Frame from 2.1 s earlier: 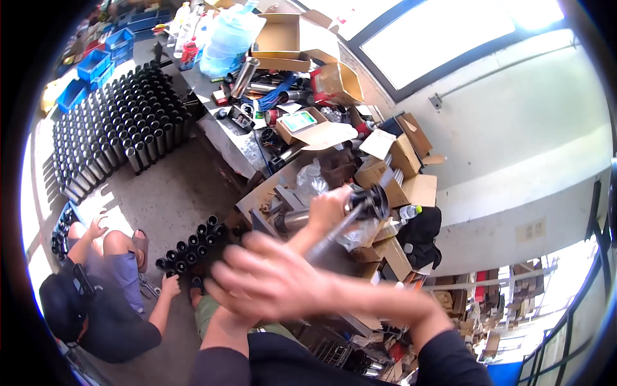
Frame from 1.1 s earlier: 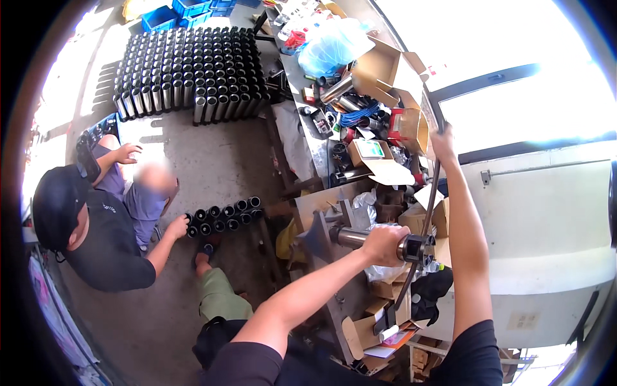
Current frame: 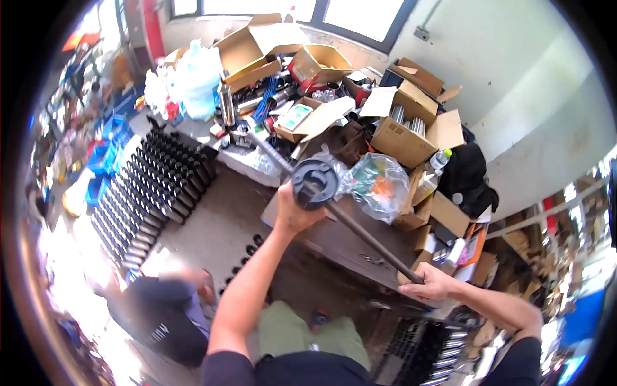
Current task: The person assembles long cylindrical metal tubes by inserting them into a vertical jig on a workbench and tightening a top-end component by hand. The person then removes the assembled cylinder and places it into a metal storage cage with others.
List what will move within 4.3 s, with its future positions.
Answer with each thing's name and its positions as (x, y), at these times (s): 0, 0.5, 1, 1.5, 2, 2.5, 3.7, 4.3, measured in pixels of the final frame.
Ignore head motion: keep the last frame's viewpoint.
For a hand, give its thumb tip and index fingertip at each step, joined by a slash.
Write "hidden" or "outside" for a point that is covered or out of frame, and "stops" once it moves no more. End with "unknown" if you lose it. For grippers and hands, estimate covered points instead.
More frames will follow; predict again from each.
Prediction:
steel cylinder with black end caps: (310, 196) (293, 204) (296, 195) (285, 194) (307, 196) (309, 199) (308, 231) (293, 232)
long dark metal rod: (335, 209) (270, 197) (271, 182) (305, 155) (345, 180) (340, 194) (341, 254) (339, 264)
left hand: (322, 204)/(314, 187) (297, 213)/(302, 194) (229, 253)/(218, 255) (226, 155)/(213, 163) (270, 131)/(264, 133) (294, 164)/(297, 172) (281, 218)/(323, 235) (268, 217)/(315, 228)
right hand: (401, 291)/(422, 294) (201, 284)/(199, 295) (340, 115)/(338, 103) (385, 152)/(394, 149) (427, 219)/(436, 228) (408, 255)/(413, 268) (340, 303)/(342, 309) (339, 307)/(340, 315)

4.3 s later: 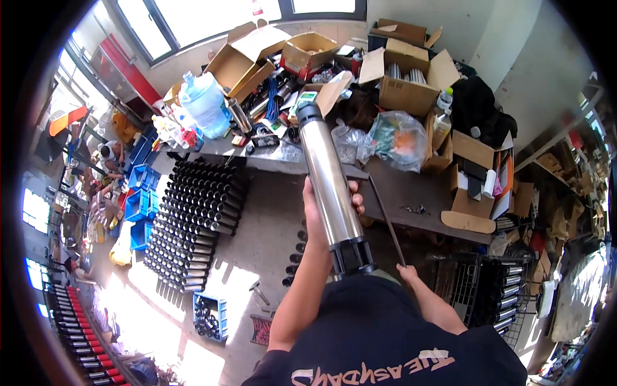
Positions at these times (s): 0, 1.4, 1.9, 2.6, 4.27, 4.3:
steel cylinder with black end caps: (329, 185) (282, 178) (290, 192) (296, 200) (368, 201) (376, 204)
long dark metal rod: (388, 222) (385, 210) (384, 213) (375, 204) (387, 214) (387, 214)
left hand: (305, 178)/(345, 176) (234, 198)/(266, 169) (270, 191)/(303, 169) (273, 191)/(308, 185) (350, 186)/(387, 196) (361, 189)/(401, 194)
right hand: (396, 264)/(399, 271) (392, 252)/(396, 260) (391, 252)/(395, 261) (381, 235)/(382, 238) (404, 283)/(403, 279) (408, 285)/(406, 282)

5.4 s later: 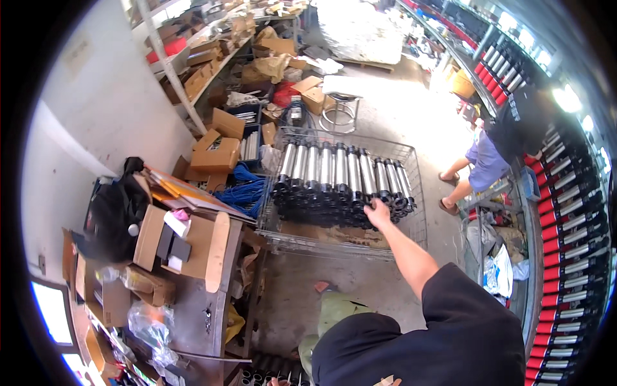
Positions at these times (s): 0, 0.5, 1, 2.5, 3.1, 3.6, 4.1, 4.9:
long dark metal rod: (207, 356) (207, 356) hidden outside outside hidden (143, 383) hidden
left hand: (273, 378)/(274, 378) (318, 383)/(325, 385) (310, 378)/(316, 380) outside outside outside outside outside
right hand: (364, 207)/(371, 202) (270, 315)/(265, 304) (233, 345)/(239, 344) (265, 357)/(278, 351) (191, 328)/(196, 319) outside (162, 338)/(166, 325) outside

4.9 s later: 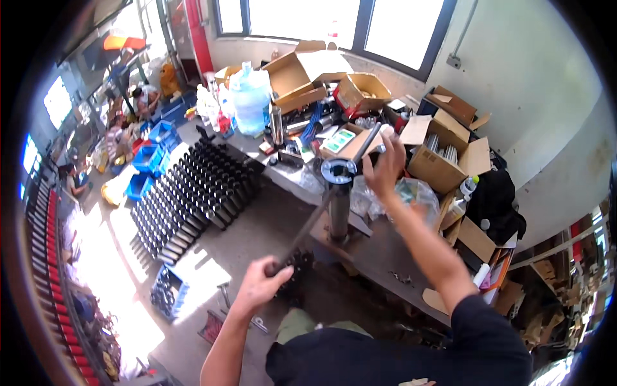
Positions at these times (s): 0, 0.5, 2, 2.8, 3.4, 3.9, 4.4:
steel cylinder with black end caps: (339, 205) (328, 214) (330, 200) (326, 200) (321, 241) (359, 253) (370, 242)
long dark metal rod: (325, 203) (353, 184) (433, 261) (423, 307) (417, 273) (403, 279) (403, 279)
left hand: (288, 269)/(282, 273) (277, 181)/(267, 187) (320, 208)/(344, 188) (315, 211)/(326, 191) (313, 238)/(316, 253) (348, 232)/(367, 262) (349, 229)/(383, 257)
right hand: (371, 155)/(382, 136) (416, 174)/(424, 173) (427, 264)/(429, 264) (379, 340)/(375, 346) (382, 301)/(382, 302) (382, 348)/(383, 353) (368, 336)/(370, 340)

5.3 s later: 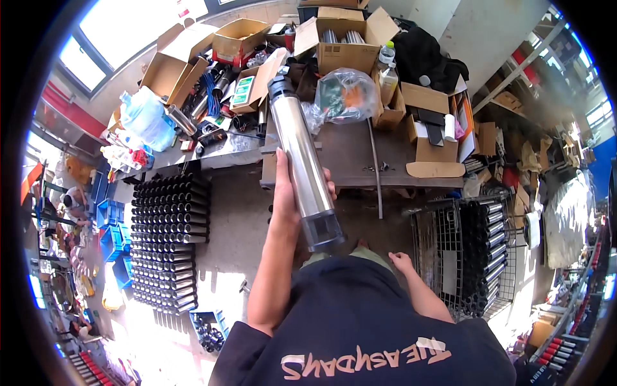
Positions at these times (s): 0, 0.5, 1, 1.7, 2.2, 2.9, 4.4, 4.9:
steel cylinder with black end caps: (303, 162) (294, 159) (295, 168) (288, 162) (294, 164) (273, 170) (283, 139) (306, 143)
long dark metal rod: (376, 167) (376, 167) (376, 167) (376, 167) (379, 167) (376, 160) (366, 97) (379, 184)
left hand: (276, 152)/(319, 160) (269, 157)/(314, 159) (272, 168)/(311, 159) (268, 156)/(297, 159) (273, 156)/(304, 159) (254, 149)/(270, 149) (269, 120)/(286, 132) (299, 146)/(320, 143)
right hand: (389, 253)/(392, 259) (383, 250)/(386, 255) (388, 271)/(390, 276) (383, 248)/(385, 251) (378, 201)/(383, 197) (401, 235)/(408, 245) (430, 113)/(429, 121) (391, 232)/(391, 246)

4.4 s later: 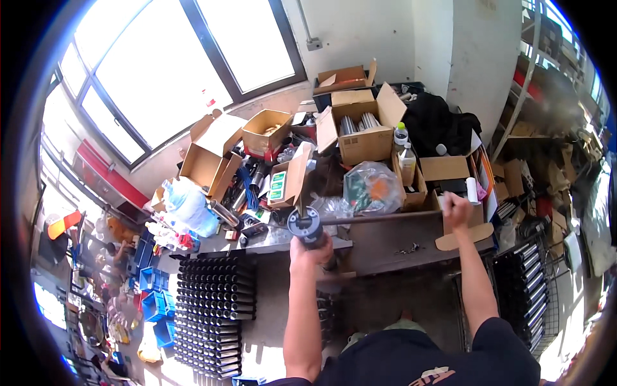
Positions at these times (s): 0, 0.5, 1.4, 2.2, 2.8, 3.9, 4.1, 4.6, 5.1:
steel cylinder with black end caps: (316, 243) (330, 267) (342, 274) (328, 276) (325, 282) (320, 280) (319, 282) (327, 275) (326, 295)
long dark metal rod: (376, 218) (401, 279) (399, 275) stops
left hand: (301, 227)/(318, 235) (323, 272)/(342, 262) (336, 278)/(356, 268) (311, 283)/(337, 273) (311, 276)/(337, 275) (317, 296)/(342, 287) (318, 314)/(349, 299) (323, 296)/(353, 288) (319, 304)/(341, 297)
right hand: (447, 193)/(447, 201) (426, 305)/(427, 317) (438, 320)/(450, 317) (422, 320)/(428, 318) (432, 312)/(437, 311) (415, 294)/(429, 289) (421, 308)/(435, 305) (419, 303)/(430, 295) (417, 292)/(420, 300)

